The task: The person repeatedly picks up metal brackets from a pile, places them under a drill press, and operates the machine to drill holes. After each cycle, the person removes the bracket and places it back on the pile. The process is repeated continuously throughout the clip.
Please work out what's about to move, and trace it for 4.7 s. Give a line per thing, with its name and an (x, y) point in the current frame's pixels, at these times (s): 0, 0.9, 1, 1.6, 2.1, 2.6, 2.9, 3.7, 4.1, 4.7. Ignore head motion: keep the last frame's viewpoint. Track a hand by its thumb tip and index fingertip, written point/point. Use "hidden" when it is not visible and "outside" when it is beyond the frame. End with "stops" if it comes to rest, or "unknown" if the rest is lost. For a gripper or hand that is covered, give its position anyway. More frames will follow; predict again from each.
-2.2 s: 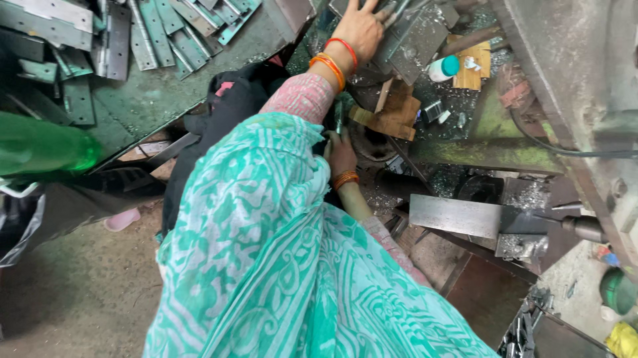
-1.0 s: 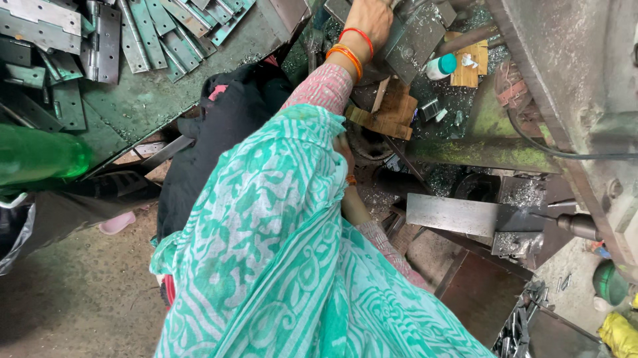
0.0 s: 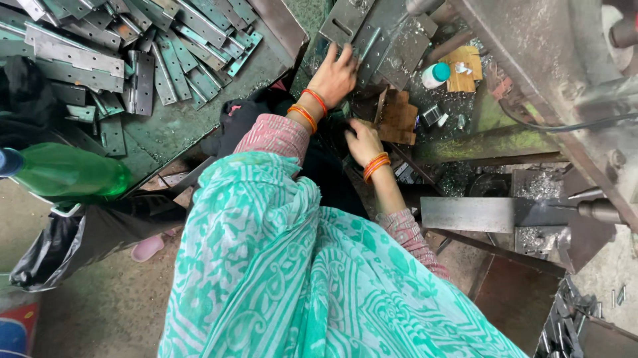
drill press feed lever with black knob: (348, 115) (356, 118) (356, 118) (343, 123) (343, 121) (345, 114) (340, 130) (336, 135) (330, 117) (327, 114)
steel hinge bracket: (369, 48) (378, 52) (378, 44) (381, 31) (378, 28) (384, 19) (388, 14) (378, 17) (375, 11) (375, 11)
left hand: (350, 78)/(352, 62) (362, 49)/(359, 31) (365, 67)/(363, 46) (365, 63)/(370, 40) (359, 57)/(366, 37) (366, 47)/(371, 31) (368, 44)/(371, 30) (365, 39)/(367, 28) (240, 61)/(237, 54) (176, 98)/(159, 88)
right hand: (347, 128)/(348, 118) (383, 90)/(385, 77) (372, 90)/(374, 72) (335, 150)/(338, 134) (341, 146)/(342, 135) (345, 141)/(343, 131) (330, 148)/(329, 140) (330, 153)/(330, 145) (337, 141)/(335, 128) (331, 137)/(332, 126)

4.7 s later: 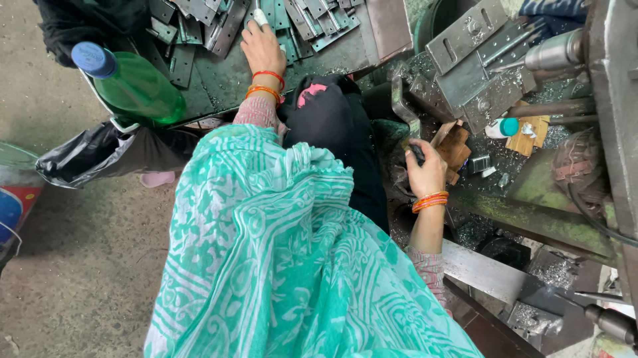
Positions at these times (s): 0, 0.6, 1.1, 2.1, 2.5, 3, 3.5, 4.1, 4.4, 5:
drill press feed lever with black knob: (414, 127) (430, 127) (439, 132) (415, 139) (403, 139) (402, 146) (416, 135) (419, 131) (421, 129) (428, 129)
steel hinge bracket: (261, 16) (301, 15) (475, 78) (485, 65) (482, 64) (489, 61) (494, 61) (507, 52) (486, 68) (480, 91)
left hand: (273, 48)/(263, 32) (310, 41)/(311, 19) (451, 104)/(478, 91) (462, 88)/(462, 79) (462, 83)/(477, 67) (467, 80)/(473, 68) (473, 78)/(486, 62) (478, 67)/(492, 51) (454, 93)/(460, 82) (462, 95)/(474, 85)
right hand: (409, 150)/(412, 140) (417, 150)/(422, 139) (421, 152)/(428, 141) (401, 160)/(405, 149) (387, 164)/(390, 153) (390, 162)/(394, 151) (403, 158)/(406, 146) (385, 159)/(389, 152) (415, 148)/(411, 140) (440, 141)/(455, 129)

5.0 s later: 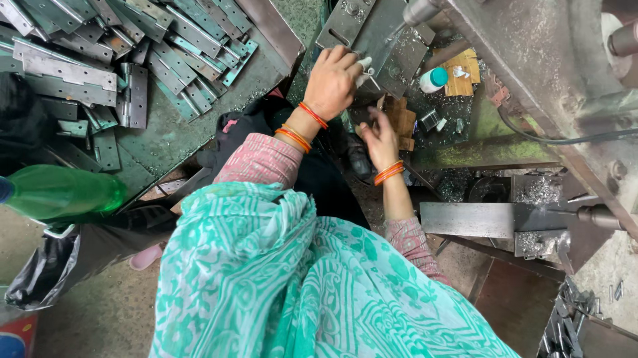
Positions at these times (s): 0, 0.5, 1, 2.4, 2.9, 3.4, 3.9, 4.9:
drill press feed lever with black knob: (347, 121) (347, 121) (347, 121) (332, 143) (331, 154) (333, 134) (318, 137) (338, 135)
steel hinge bracket: (371, 68) (376, 68) (369, 47) (381, 29) (377, 31) (372, 30) (372, 30) hidden
steel hinge bracket: (170, 68) (170, 68) (170, 68) (170, 68) (170, 68) (170, 68) (143, 79) (162, 96)
left hand: (353, 81)/(358, 67) (347, 46)/(343, 26) (351, 80)/(355, 62) (362, 56)/(364, 40) (358, 56)/(363, 38) (300, 63)/(300, 47) (176, 85)/(148, 81) (153, 105)/(141, 80)
right hand: (362, 125)/(370, 108) (391, 94)/(399, 84) (348, 140)/(355, 119) (325, 165)/(324, 155) (327, 166)/(327, 154) (334, 162)/(333, 146) (322, 164)/(321, 150) (327, 164)/(328, 152)

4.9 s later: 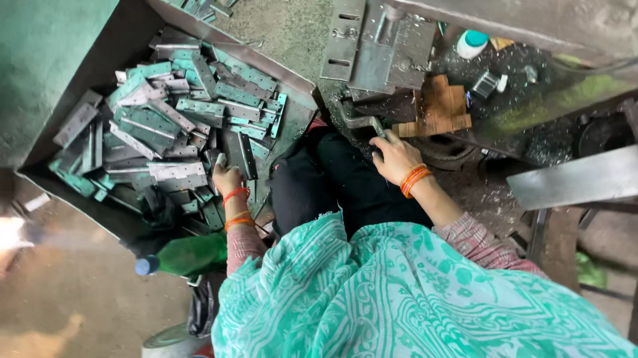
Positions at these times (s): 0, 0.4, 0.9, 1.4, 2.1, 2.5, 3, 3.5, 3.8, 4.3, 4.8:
drill press feed lever with black knob: (375, 124) (382, 123) (382, 122) (378, 130) (378, 134) (376, 123) (373, 120) (380, 130) (372, 132) (386, 135) (386, 117)
steel hinge bracket: (237, 156) (352, 71) (379, 48) (376, 37) (374, 42) (372, 31) (372, 23) (380, 24) (361, 38) (385, 33) (379, 61)
left hand: (235, 165)/(223, 151) (326, 85)/(326, 57) (378, 104)/(371, 73) (370, 86)/(366, 53) (371, 79)/(367, 55) (369, 63)/(366, 44) (364, 62)/(365, 42) (373, 61)/(373, 39) (363, 55)/(362, 30) (381, 53)/(378, 32) (375, 91)/(371, 76)
right hand: (374, 155)/(372, 143) (381, 157)/(381, 142) (382, 155)/(382, 138) (383, 156)/(381, 148) (381, 162)/(378, 155) (386, 151)/(380, 138) (382, 150)/(380, 138) (381, 163)/(379, 154) (377, 163)/(374, 153) (390, 161)/(386, 153) (391, 137)/(387, 130)

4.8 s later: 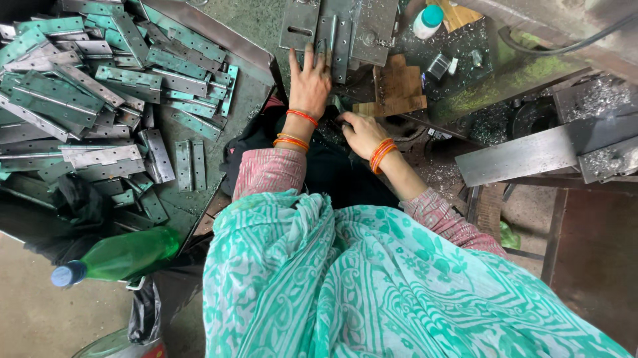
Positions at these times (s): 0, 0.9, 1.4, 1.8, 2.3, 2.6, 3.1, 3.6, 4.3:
drill press feed lever with black knob: (338, 104) (343, 106) (341, 106) (339, 108) (336, 113) (336, 115) (341, 118) (338, 121) (338, 129)
steel hinge bracket: (333, 45) (345, 37) (337, 21) (333, 19) (332, 8) (329, 15) (334, 9) outside outside
left hand: (327, 77)/(324, 60) (325, 48)/(313, 27) (335, 61)/(333, 27) (329, 49)/(326, 25) (329, 42)/(324, 26) (334, 52)/(326, 44) (333, 44)/(328, 35) (334, 33)/(330, 12) (331, 24)/(328, 2)
right hand: (343, 126)/(339, 119) (359, 77)/(351, 50) (346, 149)/(343, 126) (343, 136)/(342, 119) (340, 139)/(335, 129) (343, 139)/(337, 128) (343, 142)/(339, 131) (340, 149)/(334, 142) (341, 150)/(336, 142)

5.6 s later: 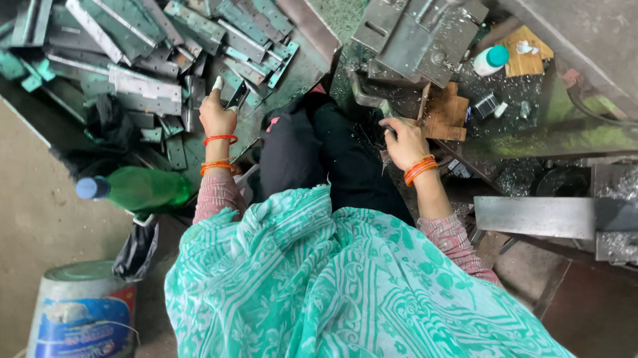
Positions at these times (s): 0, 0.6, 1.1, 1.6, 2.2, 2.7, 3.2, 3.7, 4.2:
drill press feed lever with black knob: (385, 107) (393, 108) (391, 107) (390, 111) (391, 109) (389, 110) (381, 123) (376, 134) (386, 121)
steel hinge bracket: (229, 92) (416, 41) (405, 45) (403, 54) (420, 12) (415, 32) (411, 29) (408, 28) (420, 15)
left hand: (235, 109)/(220, 78) (404, 64)/(406, 40) (393, 57)/(391, 37) (399, 97)/(394, 55) (414, 55)/(406, 29) (401, 68)/(397, 50) (397, 58)/(399, 37) (397, 51)/(400, 34) (407, 39)/(408, 30)
right hand: (387, 131)/(383, 123) (394, 130)/(390, 119) (391, 132)/(388, 121) (391, 132)/(387, 122) (391, 135)/(388, 123) (390, 134)/(388, 122) (377, 151)/(376, 139) (369, 159)/(368, 149) (384, 141)/(383, 131)

